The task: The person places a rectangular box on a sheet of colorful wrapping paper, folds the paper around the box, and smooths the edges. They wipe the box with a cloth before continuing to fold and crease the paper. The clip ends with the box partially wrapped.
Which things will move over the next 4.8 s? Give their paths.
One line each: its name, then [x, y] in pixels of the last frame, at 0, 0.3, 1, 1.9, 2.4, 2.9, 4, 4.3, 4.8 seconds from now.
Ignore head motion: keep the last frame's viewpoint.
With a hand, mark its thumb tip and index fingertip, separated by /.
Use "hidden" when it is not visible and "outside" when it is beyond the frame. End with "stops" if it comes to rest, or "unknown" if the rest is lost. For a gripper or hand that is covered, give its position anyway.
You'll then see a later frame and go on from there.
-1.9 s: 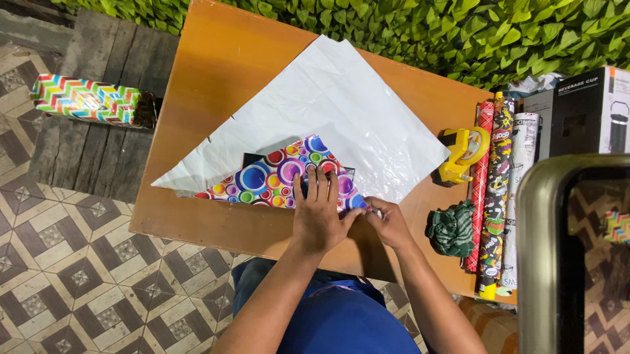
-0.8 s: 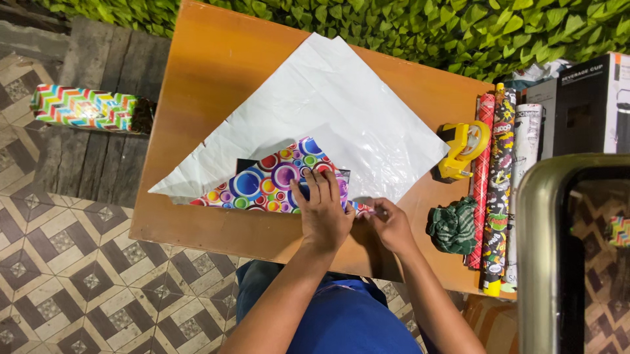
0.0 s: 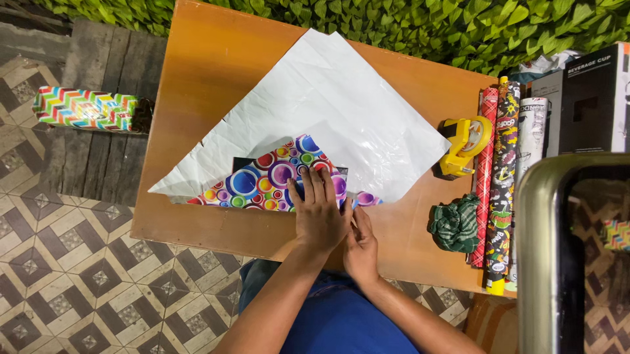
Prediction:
black rectangular box: [288, 182] [290, 182] [290, 182] [287, 181] [287, 181] [286, 182] [272, 166] stops
left hand: [348, 200]/[320, 168] [346, 201]/[320, 169] [346, 200]/[322, 170] [347, 203]/[318, 170] [351, 204]/[317, 169] [348, 213]/[336, 172] [317, 211]/[315, 175] [318, 209]/[318, 179] [322, 217]/[321, 184]
right hand: [346, 224]/[352, 203] [346, 221]/[350, 207] [358, 215]/[354, 197] [351, 212]/[355, 214] [353, 202]/[356, 192] [390, 202]/[393, 198] [326, 228]/[324, 218] [333, 218]/[333, 204] [330, 215]/[327, 198]

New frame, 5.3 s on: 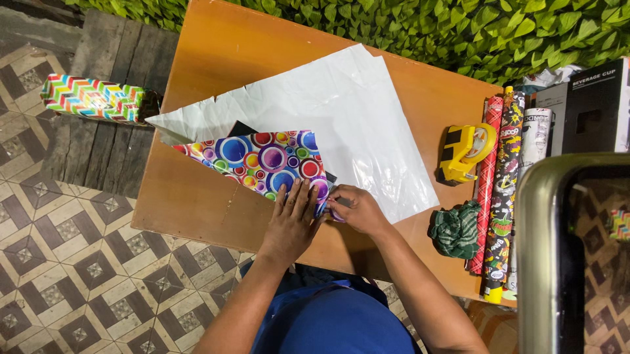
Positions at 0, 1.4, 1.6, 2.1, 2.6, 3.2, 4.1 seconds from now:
circle-patterned wrapping paper sheet: [309, 136] [307, 139] [309, 138] [300, 135] [294, 133] [282, 135] [289, 138]
left hand: [322, 218]/[314, 186] [315, 221]/[311, 193] [315, 223]/[312, 193] [314, 221]/[313, 193] [320, 224]/[311, 192] [319, 219]/[309, 201] [314, 221]/[310, 195]
right hand: [328, 203]/[329, 200] [378, 225]/[371, 216] [382, 208]/[383, 202] [359, 186]/[360, 180] [342, 196]/[330, 188] [329, 213]/[318, 203] [314, 229]/[315, 217]

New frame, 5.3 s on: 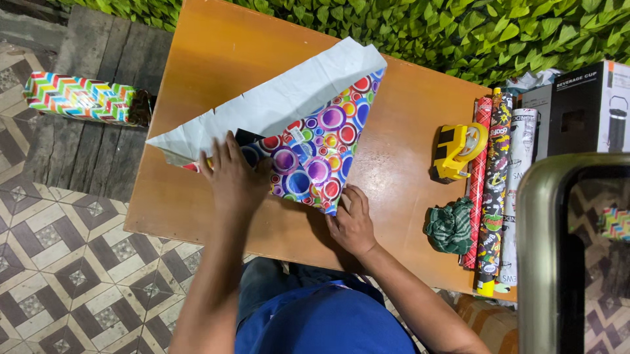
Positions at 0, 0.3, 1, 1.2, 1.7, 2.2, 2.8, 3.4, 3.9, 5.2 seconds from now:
circle-patterned wrapping paper sheet: [290, 135] [288, 135] [297, 132] [298, 131] [295, 134] [291, 143] [291, 146] [292, 147] [293, 146] [312, 150]
black rectangular box: [279, 165] [281, 169] [296, 172] [297, 172] [297, 175] [300, 180] [305, 186] [304, 184] [305, 182] [307, 196]
left hand: [268, 158]/[231, 132] [263, 161]/[237, 147] [279, 168]/[255, 157] [279, 166]/[255, 154] [289, 163]/[265, 158] [310, 162]/[270, 166] [340, 210]/[331, 178] [341, 208]/[328, 177] [338, 208]/[331, 175] [308, 164]/[321, 174]
right hand: [329, 212]/[332, 202] [335, 204]/[347, 201] [347, 200]/[347, 173] [343, 199]/[344, 171] [340, 200]/[341, 175] [345, 188]/[346, 178] [345, 190]/[344, 181] [362, 193]/[368, 179] [366, 202]/[373, 179] [331, 220]/[344, 199]

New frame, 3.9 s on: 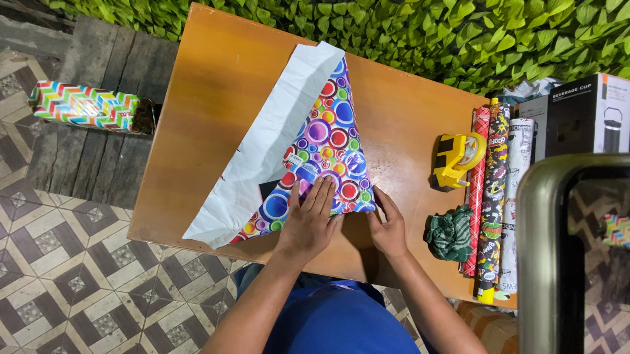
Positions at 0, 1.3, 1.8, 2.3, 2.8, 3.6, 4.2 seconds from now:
circle-patterned wrapping paper sheet: [294, 155] [313, 160] [320, 163] [324, 162] [326, 161] [308, 168] [301, 170]
black rectangular box: [306, 192] [308, 206] [312, 210] [314, 212] [318, 213] [317, 209] [317, 205]
left hand: [340, 217]/[332, 184] [309, 174]/[322, 183] [321, 183]/[325, 190] [341, 179]/[349, 182] [342, 175]/[347, 177] [299, 196]/[303, 178] [326, 222]/[323, 192]
right hand: [366, 211]/[373, 188] [333, 229]/[345, 209] [334, 233]/[349, 213] [339, 236]/[353, 213] [340, 235]/[355, 214] [343, 232]/[351, 213] [349, 218]/[350, 210]

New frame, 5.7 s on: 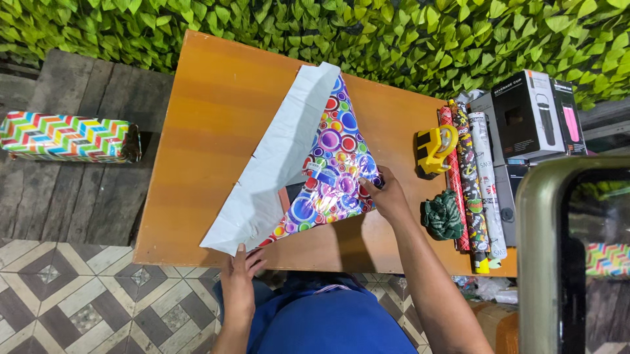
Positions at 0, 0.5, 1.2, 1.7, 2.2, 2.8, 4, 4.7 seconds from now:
left hand: [241, 247]/[245, 241] [282, 272]/[275, 259] [319, 253]/[294, 225] [313, 248]/[290, 224] [316, 254]/[289, 229] [302, 243]/[281, 219] [290, 232]/[287, 215] [282, 234]/[283, 216]
right hand: [361, 180]/[371, 170] [360, 179]/[370, 170] [359, 179]/[370, 169] [347, 195]/[335, 171] [329, 204]/[337, 174] [328, 205]/[335, 175] [323, 205]/[330, 180] [293, 221]/[331, 182]

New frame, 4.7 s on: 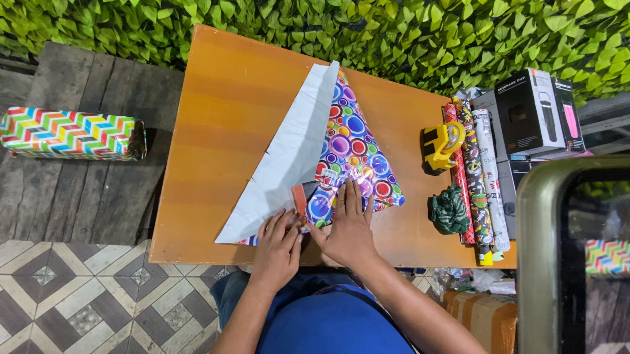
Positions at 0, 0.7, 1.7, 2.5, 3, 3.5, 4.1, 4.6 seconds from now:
left hand: [299, 238]/[299, 220] [299, 224]/[296, 219] [293, 221]/[288, 217] [294, 218]/[290, 215] [280, 253]/[279, 248] [301, 234]/[306, 215] [304, 238]/[304, 217] [301, 233]/[303, 222]

